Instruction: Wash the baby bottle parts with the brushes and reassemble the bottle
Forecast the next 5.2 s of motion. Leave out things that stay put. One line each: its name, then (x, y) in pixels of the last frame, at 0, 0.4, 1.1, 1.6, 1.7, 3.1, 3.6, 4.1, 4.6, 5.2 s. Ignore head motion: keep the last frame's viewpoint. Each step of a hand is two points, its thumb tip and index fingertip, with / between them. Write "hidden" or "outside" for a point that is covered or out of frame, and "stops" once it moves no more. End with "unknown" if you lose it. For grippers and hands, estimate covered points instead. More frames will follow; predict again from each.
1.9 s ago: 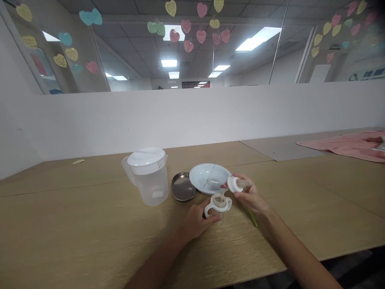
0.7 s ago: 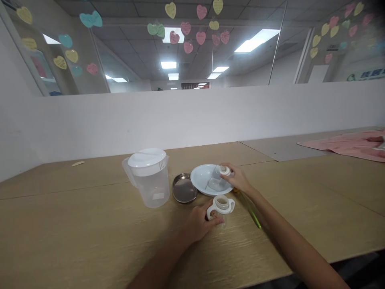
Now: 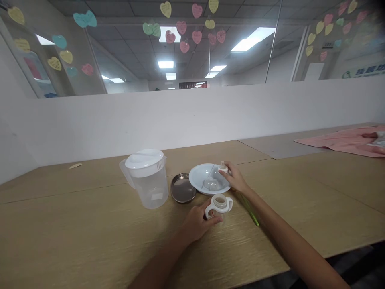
white bottle collar ring: (223, 169) (222, 167) (218, 170) (221, 169) (223, 169) (224, 173) (223, 174) (221, 175) (221, 176) (226, 174)
clear nipple with weighted straw: (222, 165) (220, 168) (215, 171) (218, 168) (219, 169) (219, 174) (217, 176) (216, 179) (214, 183) (214, 183)
right hand: (220, 170)/(221, 165) (221, 170)/(224, 169) (217, 174)/(219, 170) (220, 171)/(220, 166) (220, 171)/(221, 165) (217, 175)/(224, 174) (222, 176)/(221, 173) (217, 175)/(217, 174) (218, 177)/(214, 171) (224, 176)/(224, 169)

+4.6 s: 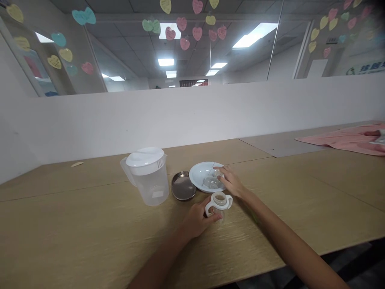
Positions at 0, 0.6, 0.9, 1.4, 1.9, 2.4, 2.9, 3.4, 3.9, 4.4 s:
white bottle collar ring: (221, 174) (226, 172) (223, 175) (223, 179) (220, 182) stops
clear plastic pitcher with white lid: (149, 177) (149, 177) (149, 177) (149, 175) (165, 171) (164, 174) (178, 172) (177, 174) (151, 172) (149, 174)
left hand: (223, 217)/(220, 197) (223, 218)/(221, 200) (193, 197)/(189, 183) (165, 180)/(128, 179) (172, 184)/(153, 170) (172, 185)/(158, 170) (182, 189)/(157, 172) (180, 190)/(160, 174) (166, 181)/(133, 177) (166, 182)/(131, 175)
right hand: (218, 175)/(214, 169) (224, 174)/(224, 167) (223, 177)/(221, 173) (223, 181)/(221, 177) (224, 178)/(220, 177) (226, 192)/(227, 201) (224, 189)/(231, 200) (223, 189)/(230, 200) (223, 189)/(229, 200) (237, 171)/(237, 181)

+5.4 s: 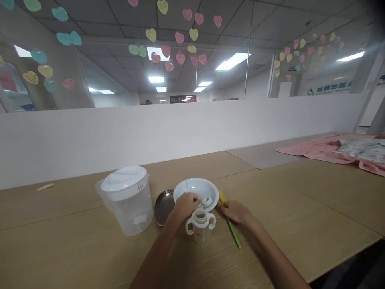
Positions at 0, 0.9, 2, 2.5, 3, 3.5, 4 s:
clear nipple with weighted straw: (196, 200) (187, 193) (173, 172) (171, 172) (178, 179) (179, 180) (169, 200)
yellow sponge brush with green handle: (229, 222) (212, 171) (196, 182) (194, 195) (201, 182) (202, 180) (205, 184)
left hand: (198, 202)/(197, 209) (195, 201)/(193, 192) (174, 173)/(173, 171) (172, 171)/(173, 172) (180, 180)/(181, 178) (176, 182)/(178, 183) (170, 199)/(170, 204)
right hand: (218, 206)/(226, 218) (214, 180)/(215, 180) (206, 188)/(204, 190) (205, 197)/(211, 203) (209, 189)/(211, 192) (207, 187)/(212, 188) (211, 184)/(214, 189)

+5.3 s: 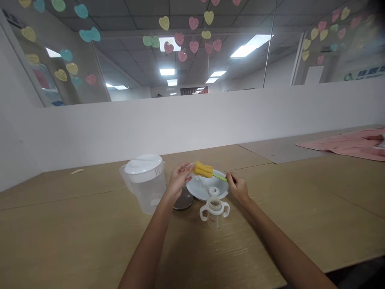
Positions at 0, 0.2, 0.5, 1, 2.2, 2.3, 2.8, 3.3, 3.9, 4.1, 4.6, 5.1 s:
clear nipple with weighted straw: (190, 169) (192, 165) (191, 171) (179, 164) (178, 186) stops
clear bottle cap: (203, 187) (203, 187) (203, 187) (203, 187) (206, 187) (205, 185) (205, 185) (197, 173) (181, 178) (181, 200) stops
yellow sponge brush with green handle: (216, 175) (216, 175) (210, 176) (213, 173) (216, 171) (216, 170) (216, 171) (218, 174) (224, 170) (220, 173) stops
left hand: (193, 166)/(190, 164) (194, 160)/(192, 160) (200, 175)/(202, 166) (179, 173)/(182, 159) (208, 186)/(209, 185) (205, 187)/(207, 187) (205, 188)/(204, 183) (196, 171)/(199, 170) (180, 179)/(182, 179) (179, 194)/(182, 194) (215, 190)/(220, 191) (217, 194)/(222, 197)
right hand: (228, 175)/(226, 182) (228, 175)/(226, 181) (226, 175)/(226, 183) (229, 174)/(229, 181) (232, 171)/(232, 178) (232, 171)/(232, 178) (232, 172)/(232, 178) (236, 173)/(236, 183) (239, 172)/(238, 182) (233, 172)/(236, 180) stops

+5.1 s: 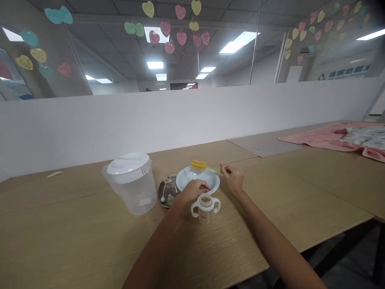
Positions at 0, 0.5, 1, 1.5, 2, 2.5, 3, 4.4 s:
clear baby bottle with white handles: (206, 209) (206, 209) (206, 209) (206, 209) (206, 209) (210, 208) (195, 168) (187, 171)
white bottle collar ring: (204, 189) (196, 170) (174, 168) (170, 196) (170, 200) stops
yellow sponge brush with green handle: (210, 169) (212, 168) (210, 170) (209, 170) (210, 169) (212, 167) (219, 160) (224, 154)
left hand: (207, 191)/(211, 193) (196, 171)/(198, 165) (172, 169)/(180, 158) (170, 196)/(178, 189) (169, 199)/(175, 193) (212, 222)/(209, 204) (198, 172)/(192, 159) (192, 173)/(185, 158)
right hand: (222, 165)/(223, 173) (226, 165)/(229, 176) (224, 167)/(229, 178) (224, 168)/(228, 178) (225, 167)/(228, 177) (226, 165)/(231, 176) (222, 161)/(225, 173) (231, 150)/(237, 154)

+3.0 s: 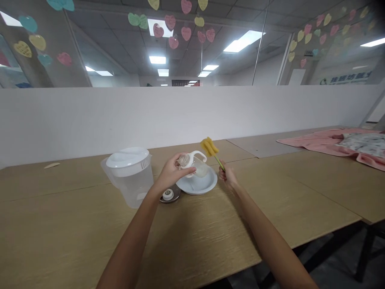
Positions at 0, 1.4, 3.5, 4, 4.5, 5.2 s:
clear baby bottle with white handles: (194, 165) (185, 168) hidden (205, 210) stops
yellow sponge brush with green handle: (217, 158) (223, 152) (219, 180) stops
thin wire straw brush: (191, 185) (191, 185) (191, 185) (191, 185) (190, 181) (192, 149)
right hand: (221, 159)/(222, 171) (230, 149)/(235, 153) (194, 199)/(184, 159) unknown

